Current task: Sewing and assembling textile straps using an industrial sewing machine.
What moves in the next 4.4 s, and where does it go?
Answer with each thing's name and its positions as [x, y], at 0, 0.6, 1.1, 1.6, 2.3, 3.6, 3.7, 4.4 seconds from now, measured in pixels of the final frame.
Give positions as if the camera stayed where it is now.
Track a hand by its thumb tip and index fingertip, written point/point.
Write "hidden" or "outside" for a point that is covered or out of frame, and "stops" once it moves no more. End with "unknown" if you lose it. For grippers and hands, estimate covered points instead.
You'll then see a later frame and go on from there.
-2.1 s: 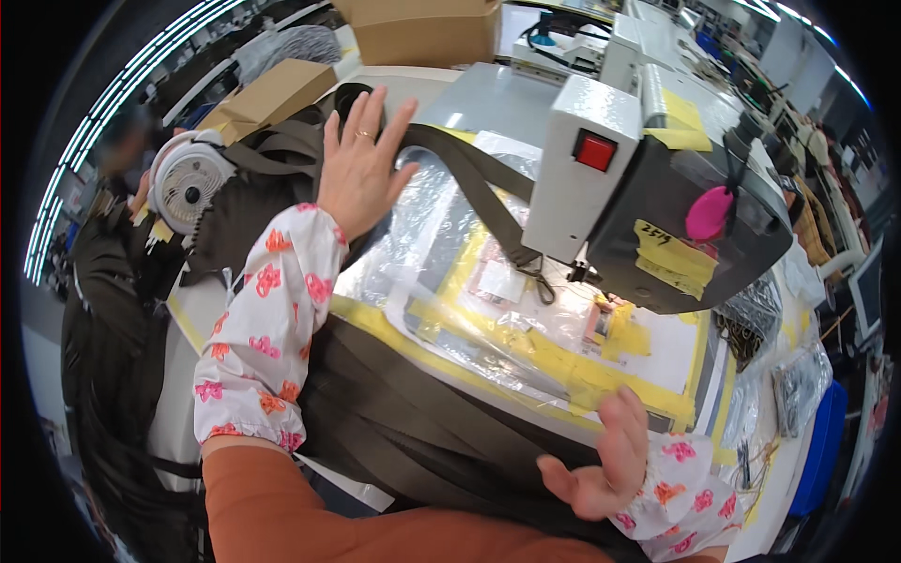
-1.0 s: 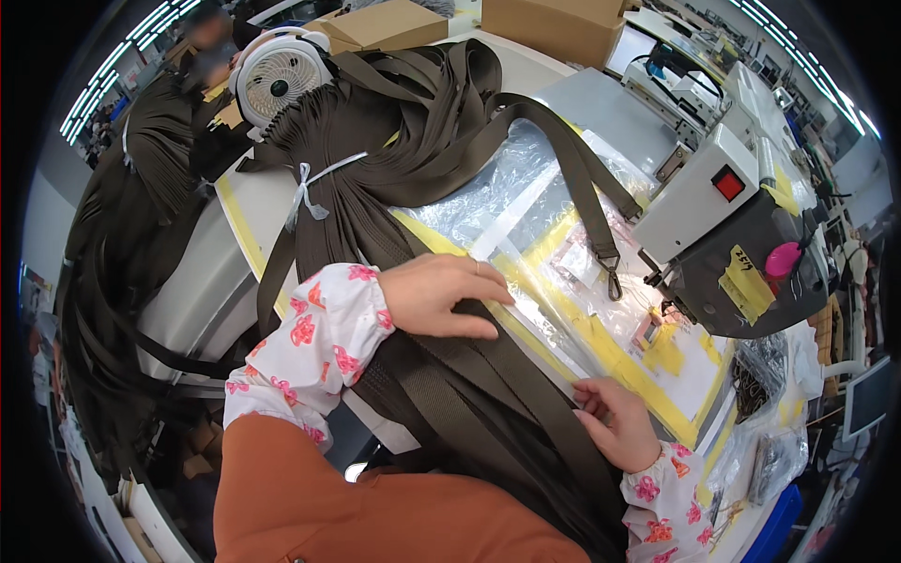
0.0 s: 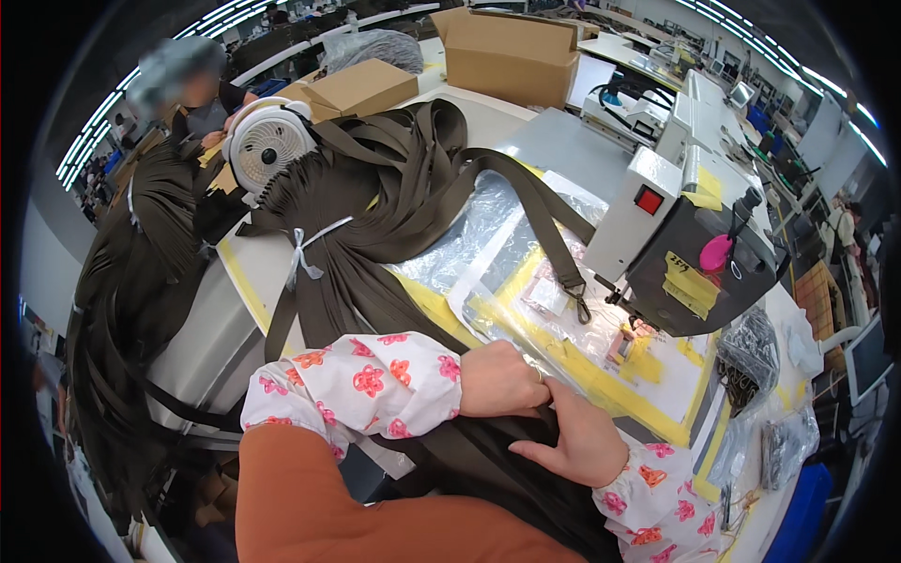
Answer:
dark olive webbing strap: [448, 339] [528, 348] [538, 339] [513, 291] [498, 273] [508, 274] [510, 273] [521, 267]
metal snap hook: hidden hidden hidden hidden hidden [617, 360] [614, 364] [611, 378]
left hand: [525, 413]/[523, 394] [567, 290]/[579, 239] [556, 241]/[563, 233] [603, 402]/[606, 383] [587, 370]/[583, 358] [597, 353]/[586, 348] [598, 348]/[588, 345] [603, 360]/[591, 353]
right hand: [531, 431]/[546, 380] [562, 387]/[568, 406] [565, 382]/[563, 377] [632, 380]/[629, 378] [730, 378]/[741, 369] [616, 366]/[615, 371] [613, 366]/[612, 370] [599, 386]/[601, 374]

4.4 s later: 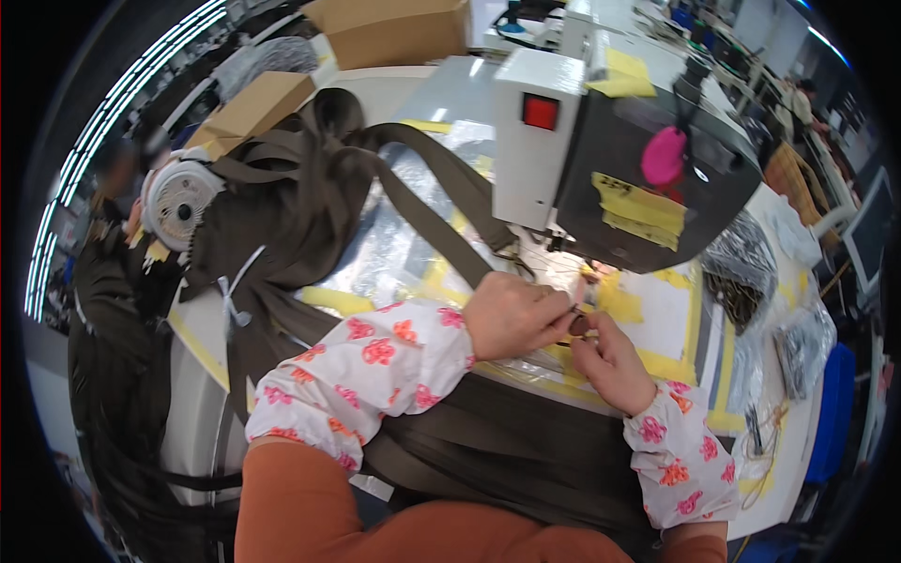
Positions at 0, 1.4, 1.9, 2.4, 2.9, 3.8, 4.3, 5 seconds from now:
dark olive webbing strap: [443, 239] [450, 275] [498, 324] [453, 279] [455, 291] [442, 280] stops
metal snap hook: [586, 332] [600, 364] [587, 365] [595, 364] [598, 370] [589, 369] stops
left hand: [567, 318]/[549, 314] [573, 324]/[570, 312] [512, 255]/[520, 242] [578, 321]/[578, 312] [573, 343]/[587, 315] [583, 333]/[569, 343] [575, 325]/[566, 339] [579, 331]/[574, 335]
right hand: [574, 344]/[574, 329] [600, 318]/[582, 335] [587, 319]/[575, 340] [594, 320]/[576, 334] [600, 316]/[579, 335] [597, 326]/[587, 347] [589, 333]/[587, 339] [598, 328]/[591, 338]

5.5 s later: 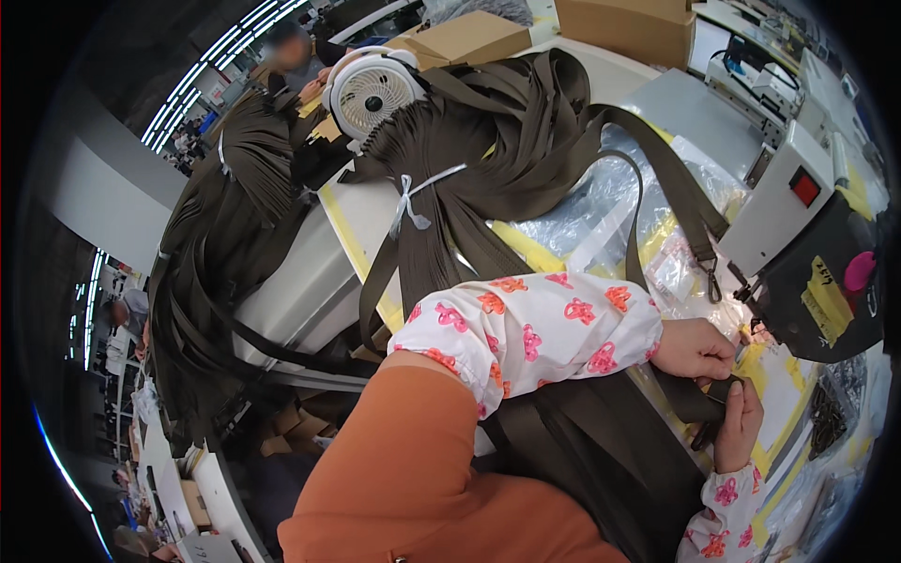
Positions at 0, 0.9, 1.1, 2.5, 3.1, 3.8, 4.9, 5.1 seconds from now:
dark olive webbing strap: [635, 270] [682, 294] [690, 293] [702, 276] [698, 271] [669, 260] [666, 248] [664, 244]
metal snap hook: [708, 422] [741, 430] [737, 434] [754, 372] [750, 366] [746, 358] hidden hidden
left hand: [721, 376]/[710, 378] [714, 391]/[717, 377] [719, 390]/[738, 375] [718, 361]/[734, 353] [709, 358]/[724, 354] [709, 347]/[728, 347] [713, 334]/[727, 335] [715, 331]/[727, 332]
right hand: [738, 381]/[723, 386] [761, 380]/[740, 388] [753, 381]/[731, 399] [737, 371]/[749, 349] [731, 373]/[737, 351] [735, 377]/[741, 358] stops

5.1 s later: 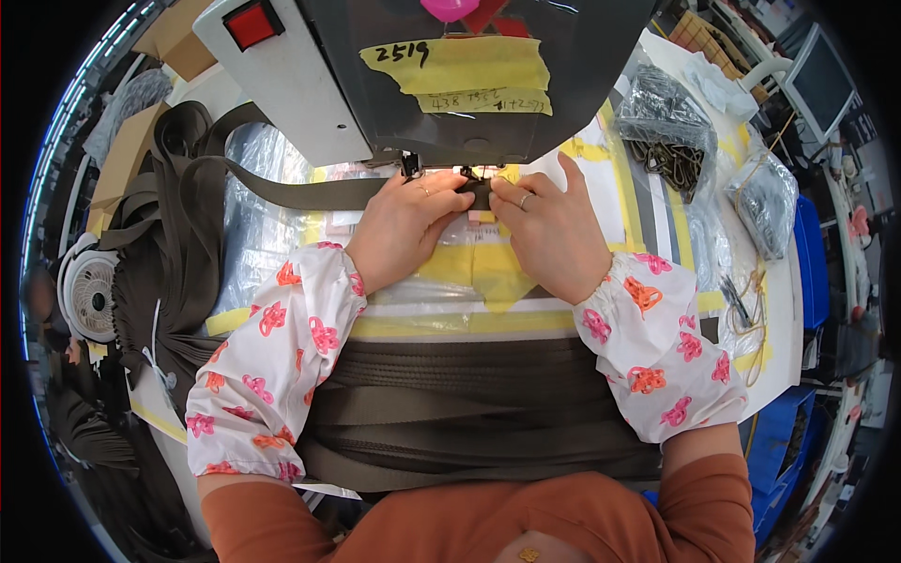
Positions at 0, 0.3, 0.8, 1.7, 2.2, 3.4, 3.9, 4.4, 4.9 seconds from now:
dark olive webbing strap: [321, 196] [292, 186] [293, 186] [286, 215] [282, 202] [312, 217] [266, 133] [235, 136] [235, 136]
metal snap hook: hidden [487, 179] [499, 168] [500, 190] [495, 175] hidden hidden [372, 184] [372, 184]
left hand: [450, 208]/[464, 196] [461, 197]/[471, 189] [470, 187]/[482, 179] [468, 222]/[468, 214] [464, 202]/[468, 200] [246, 197]/[253, 193] [238, 88]/[240, 69] [376, 326]/[369, 315] [384, 324]/[364, 320]
right hand: [516, 218]/[506, 205] [531, 207]/[507, 181] [544, 200]/[515, 172] [531, 227]/[507, 200] [540, 208]/[509, 186] [526, 218]/[525, 211] [352, 210]/[347, 200] [493, 354]/[493, 328] [497, 337]/[517, 323]

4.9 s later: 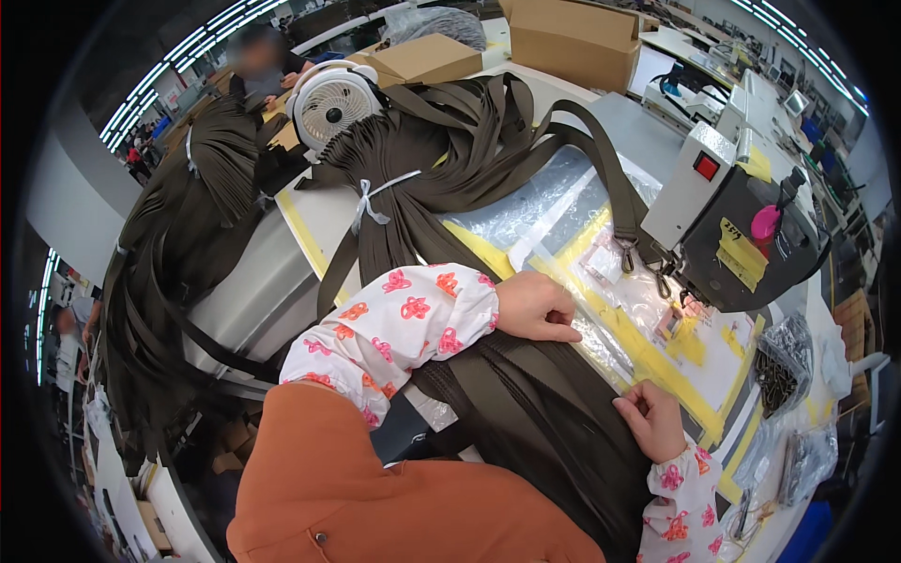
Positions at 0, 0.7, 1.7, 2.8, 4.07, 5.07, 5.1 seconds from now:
dark olive webbing strap: [570, 373] [596, 283] [585, 245] [618, 248] [614, 259] [607, 253] [608, 252]
metal snap hook: hidden hidden hidden [681, 364] [653, 393] stops
left hand: [571, 336]/[555, 324] [523, 163]/[507, 155] [631, 351]/[626, 339] [656, 332]/[644, 323] [660, 344]/[662, 341] [657, 361]/[655, 349] [658, 357]/[652, 347]
right hand: [616, 403]/[631, 406] [639, 377]/[641, 386] [759, 363]/[768, 362] [672, 356]/[681, 352] [665, 351]/[644, 364] [677, 353]/[656, 364] [676, 354]/[655, 366]

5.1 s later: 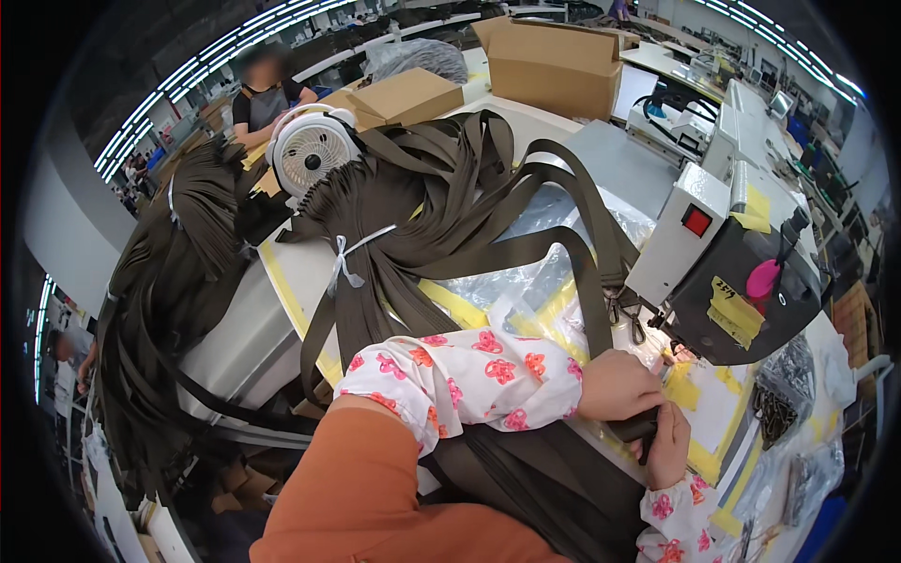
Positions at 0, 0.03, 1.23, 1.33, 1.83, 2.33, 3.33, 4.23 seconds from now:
dark olive webbing strap: [593, 303] [593, 302] [596, 309] [600, 297] [637, 307] [644, 329] [645, 333] [612, 300]
metal snap hook: [646, 448] [645, 449] [651, 444] [664, 440] [676, 434] [685, 393] hidden [669, 371]
left hand: [647, 411]/[645, 398] [648, 407]/[642, 396] [657, 396]/[656, 391] [654, 426]/[658, 422] [648, 395]/[657, 384] [642, 376]/[656, 366] [627, 388]/[642, 381] [630, 373]/[648, 373]
right hand: [669, 400]/[647, 413] [667, 401]/[646, 415] [668, 397]/[654, 408] [684, 384]/[666, 393] [685, 387]/[664, 399] [665, 387]/[679, 370] [662, 394]/[667, 377] [665, 400]/[666, 382]

